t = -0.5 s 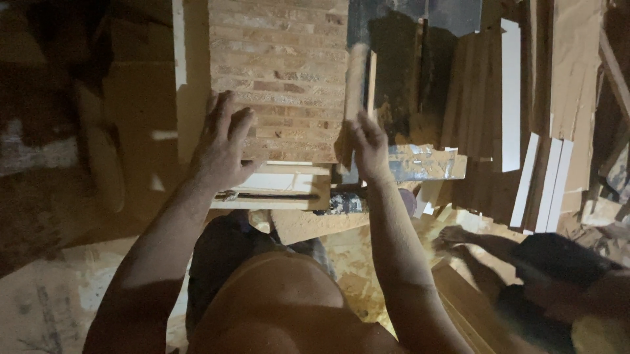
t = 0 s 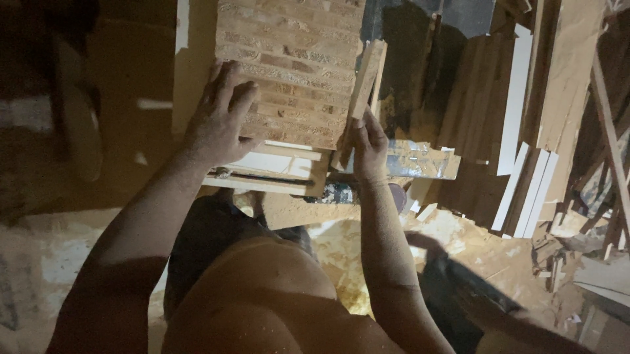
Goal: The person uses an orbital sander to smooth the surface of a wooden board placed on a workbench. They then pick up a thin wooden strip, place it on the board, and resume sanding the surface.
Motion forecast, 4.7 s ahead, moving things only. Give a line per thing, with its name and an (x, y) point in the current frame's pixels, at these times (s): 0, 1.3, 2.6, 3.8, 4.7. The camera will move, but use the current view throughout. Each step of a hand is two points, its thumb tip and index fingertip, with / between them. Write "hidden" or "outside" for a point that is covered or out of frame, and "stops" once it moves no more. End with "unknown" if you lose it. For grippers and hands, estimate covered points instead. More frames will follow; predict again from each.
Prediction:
short wooden strip: (361, 100) (405, 129) stops
blue corded sander with red disc: (352, 194) (352, 194) (352, 194) (359, 192) (410, 238)
left hand: (261, 142)/(252, 96) (248, 144)/(230, 94) (198, 129)/(180, 126) (233, 181)/(229, 171) (358, 286)/(356, 257)
right hand: (354, 120)/(350, 104) (374, 165)/(378, 167) (297, 158)/(299, 152) (348, 185)/(355, 202) (388, 239)/(400, 219)

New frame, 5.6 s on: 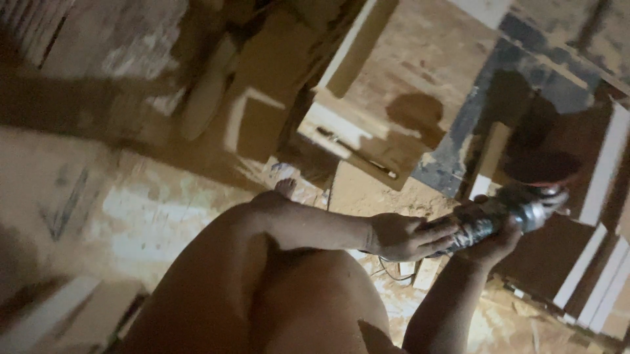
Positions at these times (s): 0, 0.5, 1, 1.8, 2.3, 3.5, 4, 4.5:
blue corded sander with red disc: (497, 216) (469, 206) (463, 180) (501, 113) (529, 69) (473, 169) (499, 124) (527, 62)
left hand: (433, 243)/(452, 244) (395, 139)/(408, 84) (386, 129)/(404, 66) (380, 130)/(402, 71) (388, 129)/(407, 65) (380, 126)/(403, 71) (382, 127)/(402, 73) (383, 129)/(405, 68)
right hand: (509, 221)/(496, 203) (454, 211)/(469, 206) (443, 189)/(458, 187) (482, 112)/(498, 111) (515, 70)/(515, 76) (451, 178)/(469, 177) (483, 132)/(503, 128) (518, 69)/(528, 64)

